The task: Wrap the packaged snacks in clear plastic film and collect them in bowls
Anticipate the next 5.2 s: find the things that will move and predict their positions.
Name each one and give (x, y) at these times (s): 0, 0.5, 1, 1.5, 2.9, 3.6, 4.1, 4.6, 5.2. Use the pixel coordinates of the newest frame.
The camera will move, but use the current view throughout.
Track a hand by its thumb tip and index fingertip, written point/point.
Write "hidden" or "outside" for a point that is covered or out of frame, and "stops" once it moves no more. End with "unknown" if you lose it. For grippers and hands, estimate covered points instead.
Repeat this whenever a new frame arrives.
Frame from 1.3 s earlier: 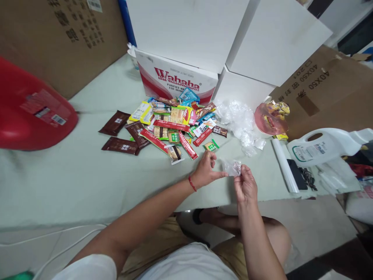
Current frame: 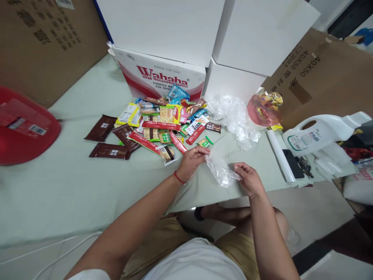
clear plastic film sheet: (222, 170) (219, 168) (224, 169) (228, 165) (212, 171) (212, 171) (196, 174) (198, 185) (202, 186)
left hand: (211, 157)/(207, 155) (208, 158)/(205, 155) (208, 157)/(204, 166) (213, 160)/(208, 160) (196, 158)/(191, 161) (194, 164)/(183, 164) (172, 165)/(157, 159) (198, 184)/(191, 198) (168, 189)/(153, 198)
right hand: (234, 166)/(234, 168) (228, 161)/(228, 162) (240, 158)/(241, 162) (242, 159)/(244, 162) (233, 168)/(230, 174) (250, 159)/(240, 167) (212, 172)/(214, 181) (209, 183)/(212, 191) (235, 169)/(237, 172)

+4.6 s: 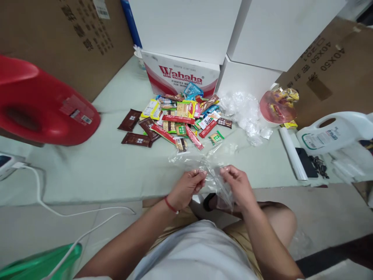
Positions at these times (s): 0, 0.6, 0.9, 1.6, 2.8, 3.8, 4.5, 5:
red stick packet: (208, 128) (208, 128) (208, 128) (208, 128) hidden (214, 157) (206, 156) (210, 155)
red stick packet: (194, 138) (194, 138) (194, 138) (194, 138) hidden (214, 159) (206, 159) (208, 160)
left hand: (211, 169)/(203, 182) (185, 172)/(172, 179) (183, 164)/(181, 171) (203, 170)/(205, 158) (201, 170)/(201, 156) (192, 163)/(195, 150) (193, 165)/(195, 151) (193, 166)/(190, 145)
right hand: (220, 169)/(222, 177) (244, 160)/(246, 164) (241, 160)/(243, 164) (227, 166)/(224, 155) unknown

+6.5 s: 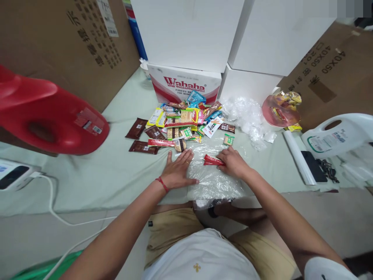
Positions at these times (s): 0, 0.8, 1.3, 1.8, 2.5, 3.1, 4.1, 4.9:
clear plastic film sheet: (216, 178) (216, 178) (216, 178) (216, 178) (216, 178) (216, 178) (216, 178) (217, 160)
red stick packet: (215, 159) (217, 164) (221, 164) stops
red stick packet with pale green back: (181, 124) (181, 124) (180, 124) (200, 142) (218, 158) stops
red stick packet: (161, 143) (161, 143) (161, 143) (161, 143) (159, 143) (212, 140) (217, 159) (217, 159)
left hand: (199, 181)/(195, 153) (199, 181)/(195, 153) (198, 182)/(196, 154) (199, 182)/(196, 153) (198, 183)/(195, 156) (199, 182)/(196, 154) (192, 173)/(195, 160) (193, 157)/(193, 158)
right hand: (220, 166)/(219, 161) (220, 166)/(216, 160) (196, 136)/(195, 136) (207, 142)/(201, 140) (170, 146)/(171, 144) (208, 145)/(206, 141) (246, 185)/(240, 173) (242, 153)/(240, 155)

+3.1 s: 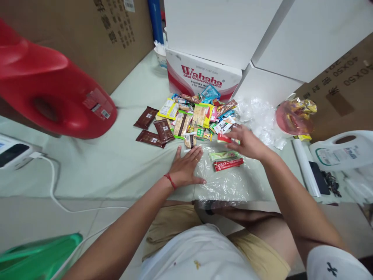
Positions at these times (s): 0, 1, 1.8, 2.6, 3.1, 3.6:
clear plastic film sheet: (227, 177) (227, 177) (227, 161) (223, 160) (230, 165) (233, 164)
red stick packet: (228, 164) (228, 164) (228, 164) (236, 169) (229, 170) (227, 168)
red stick packet with pale green back: (224, 156) (224, 156) (224, 156) (233, 162) (228, 164) (228, 164)
red stick packet: (228, 140) (227, 159) (227, 159) (231, 159) (228, 162) (228, 161)
left hand: (207, 181)/(205, 151) (203, 172)/(207, 159) (204, 155)/(203, 156) (224, 170)/(232, 164) (218, 170)/(226, 170) unknown
right hand: (223, 145)/(220, 140) (256, 191)/(252, 178) (253, 156)/(250, 158) (224, 144)/(223, 142) (230, 172)/(220, 164) (226, 173)/(217, 167)

